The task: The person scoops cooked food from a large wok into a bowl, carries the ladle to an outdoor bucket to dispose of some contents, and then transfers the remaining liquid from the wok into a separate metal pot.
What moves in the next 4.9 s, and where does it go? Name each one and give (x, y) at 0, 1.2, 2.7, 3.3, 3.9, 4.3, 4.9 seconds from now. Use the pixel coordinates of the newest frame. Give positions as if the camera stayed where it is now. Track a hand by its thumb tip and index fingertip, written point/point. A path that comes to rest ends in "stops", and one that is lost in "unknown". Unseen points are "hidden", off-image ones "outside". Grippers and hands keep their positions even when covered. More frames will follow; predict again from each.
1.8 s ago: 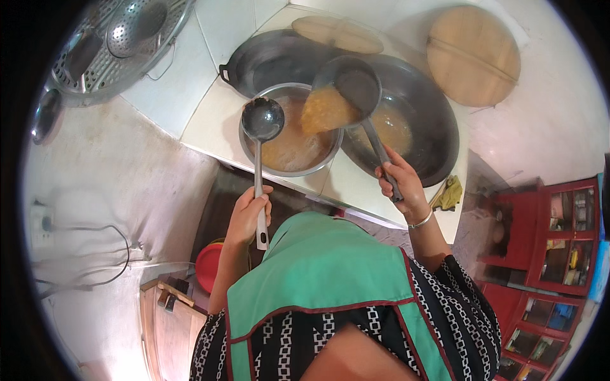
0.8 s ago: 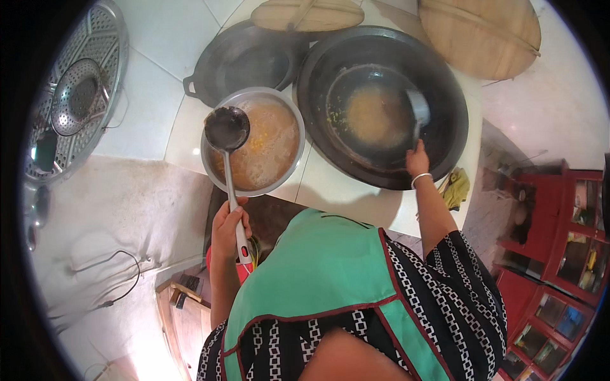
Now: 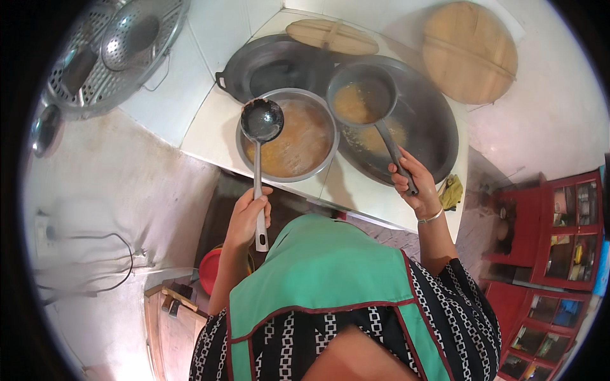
gray plastic water scoop: (364, 99) (452, 96) (439, 86) (422, 86) (334, 86) (412, 67) (428, 86)
long-handled metal ladle: (258, 143) (413, 68) (357, 70) (379, 57) (251, 130) (333, 82) (397, 61)
left hand: (264, 196)/(271, 192) (425, 96)/(422, 98) (366, 104)/(366, 105) (388, 88)/(387, 89) (254, 180)/(262, 177) (339, 121)/(342, 122) (408, 89)/(407, 90)
right hand: (404, 160)/(394, 145) (454, 116)/(458, 110) (450, 118)/(450, 113) (442, 110)/(434, 110) (370, 155)/(372, 137) (440, 118)/(436, 109) (442, 106)/(436, 106)

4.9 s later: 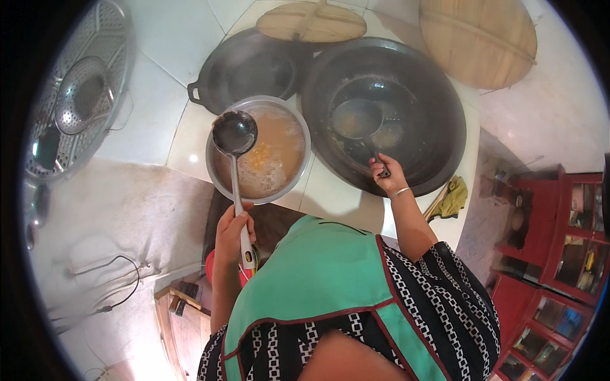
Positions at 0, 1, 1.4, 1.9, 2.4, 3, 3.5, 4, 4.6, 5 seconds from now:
gray plastic water scoop: (358, 123) (153, 274) (376, 211) (356, 151) (342, 123) (316, 84) (293, 102) (307, 88) (257, 186) (193, 280)
long-handled metal ladle: (234, 157) (132, 290) (352, 191) (405, 140) (427, 171) (375, 95) (351, 131) (376, 101) (319, 203) (276, 276)
left hand: (244, 213)/(251, 205) (153, 318)/(157, 312) (367, 273)/(367, 256) (381, 192)/(382, 192) (372, 188)/(373, 191) (310, 138)/(305, 131) (290, 158)/(286, 149) (305, 144)/(300, 136) (258, 243)/(258, 232) (216, 321)/(213, 306)
right hand: (379, 155)/(372, 151) (211, 333)/(206, 317) (380, 279)/(368, 265) (368, 221)/(366, 214) (383, 215)/(379, 203) (389, 123)/(391, 117) (361, 139)/(356, 131) (393, 123)/(392, 116) (344, 217)/(344, 220) (317, 303)/(317, 305)

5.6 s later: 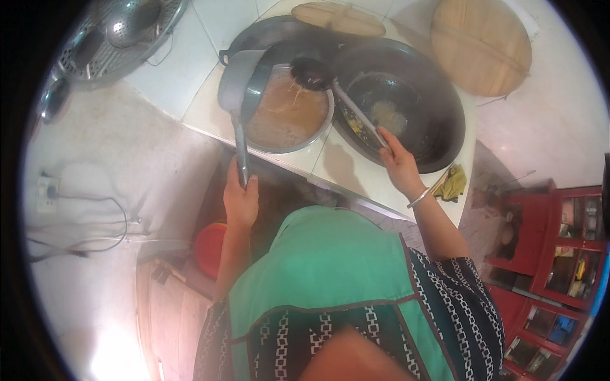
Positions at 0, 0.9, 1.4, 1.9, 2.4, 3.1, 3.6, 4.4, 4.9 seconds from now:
gray plastic water scoop: (242, 91) (347, 33) (268, 70) (341, 41) (299, 49) (350, 32) (373, 15) (399, 10) (403, 12)
long-handled metal ladle: (336, 88) (420, 93) (354, 95) (435, 94) (405, 94) (429, 71) (434, 62) (440, 57) (450, 62)
left hand: (251, 177)/(235, 158) (361, 100)/(345, 88) (282, 156)/(268, 138) (355, 109)/(340, 96) (311, 133)/(296, 117) (367, 100)/(351, 86) (394, 60)/(381, 52) (416, 45)/(406, 38) (419, 44)/(409, 38)
right hand: (385, 149)/(383, 128) (446, 111)/(438, 107) (405, 139)/(395, 121) (448, 114)/(446, 108) (442, 122)/(432, 115) (447, 90)/(444, 84) (455, 74)/(451, 69) (460, 67)/(455, 63) (466, 68)/(460, 64)

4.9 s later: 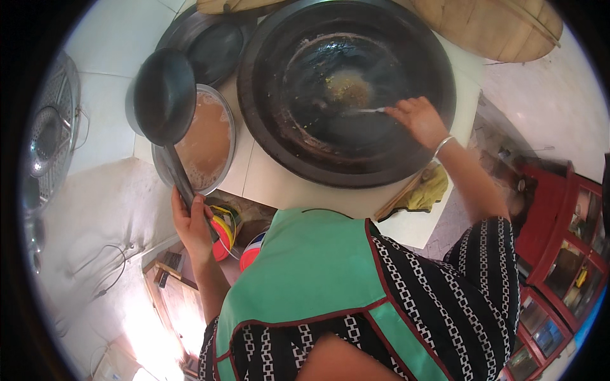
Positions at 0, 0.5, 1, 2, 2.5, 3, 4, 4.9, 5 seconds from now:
gray plastic water scoop: (162, 104) (168, 86) (146, 139) (121, 324) (119, 307) (117, 285) (116, 287) (116, 322) (117, 323)
long-handled metal ladle: (362, 110) (350, 57) (409, 95) (158, 327) (199, 284) (282, 240) (341, 197) (133, 327) (135, 326)
left hand: (197, 196)/(184, 180) (203, 188)/(187, 170) (194, 240)/(177, 221) (156, 347)/(147, 337) (158, 337)/(148, 326) (159, 324)/(150, 312) (161, 330)/(150, 317) (147, 343)/(139, 334) (148, 344)/(140, 335)
right hand: (406, 119)/(390, 109) (394, 87)/(391, 76) (430, 138)/(433, 124) (199, 359)/(195, 345) (251, 324)/(248, 310) (300, 259)/(301, 246) (345, 232)/(349, 214) (177, 353)/(167, 348) (179, 353)/(170, 349)

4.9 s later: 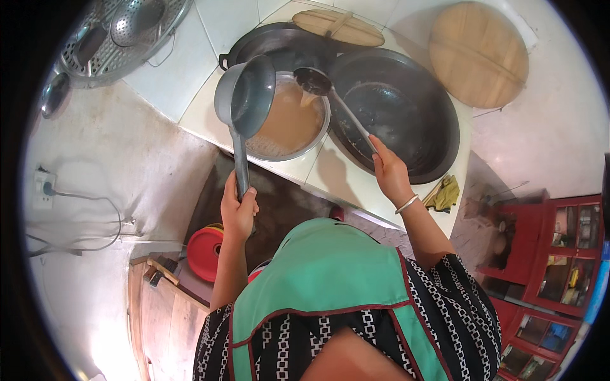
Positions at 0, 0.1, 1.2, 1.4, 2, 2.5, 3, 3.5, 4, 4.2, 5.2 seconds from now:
gray plastic water scoop: (245, 102) (245, 104) (406, 132) (405, 134) (305, 158) (279, 179) (286, 160) (291, 166) (231, 200) (175, 246) (401, 40)
plain red bucket lid: (298, 244) (298, 244) (298, 244) (298, 244) (298, 244) (245, 232) (240, 212) (499, 14) stops
white plastic bucket with blue label: hidden hidden (246, 238) (246, 238) (246, 238) (246, 238) (246, 238) (246, 238) (246, 238) (241, 246) (242, 224)
left hand: (250, 190)/(241, 171) (253, 191)/(243, 171) (401, 179)/(398, 175) (383, 185)/(380, 181) (281, 242)/(283, 243) (268, 252)/(268, 253) (262, 239)/(256, 235) (242, 240)/(244, 236) (267, 259)/(268, 258) (258, 265)/(261, 262) (266, 242)/(266, 240)
right hand: (378, 155)/(376, 136) (379, 158)/(378, 139) (401, 187)/(395, 183) (406, 189)/(401, 185) (326, 213)/(326, 212) (305, 231)/(306, 230) (308, 225)/(308, 223) (314, 227)/(314, 225) (277, 253)/(276, 249) (230, 275)/(228, 273) (392, 92)/(388, 92)

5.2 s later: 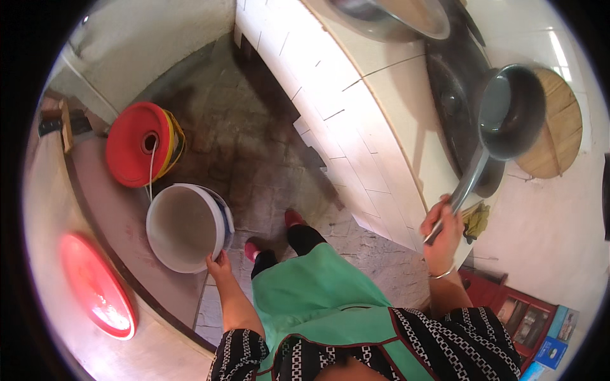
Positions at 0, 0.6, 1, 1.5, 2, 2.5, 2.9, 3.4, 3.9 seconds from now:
gray plastic water scoop: (507, 117) (524, 132) (542, 134) stops
white plastic bucket with blue label: (190, 228) (375, 268) (590, 230) (604, 210) (597, 209) (603, 197) hidden hidden (607, 202)
left hand: (210, 253)/(212, 249) (338, 337)/(330, 327) unknown
right hand: (445, 206)/(440, 197) (540, 174)/(530, 169) (572, 232)/(556, 212) (569, 213)/(564, 222) (558, 209)/(550, 212) (564, 199)/(557, 201) (571, 198)/(565, 202) (567, 210)/(556, 215) (566, 200)/(555, 200)

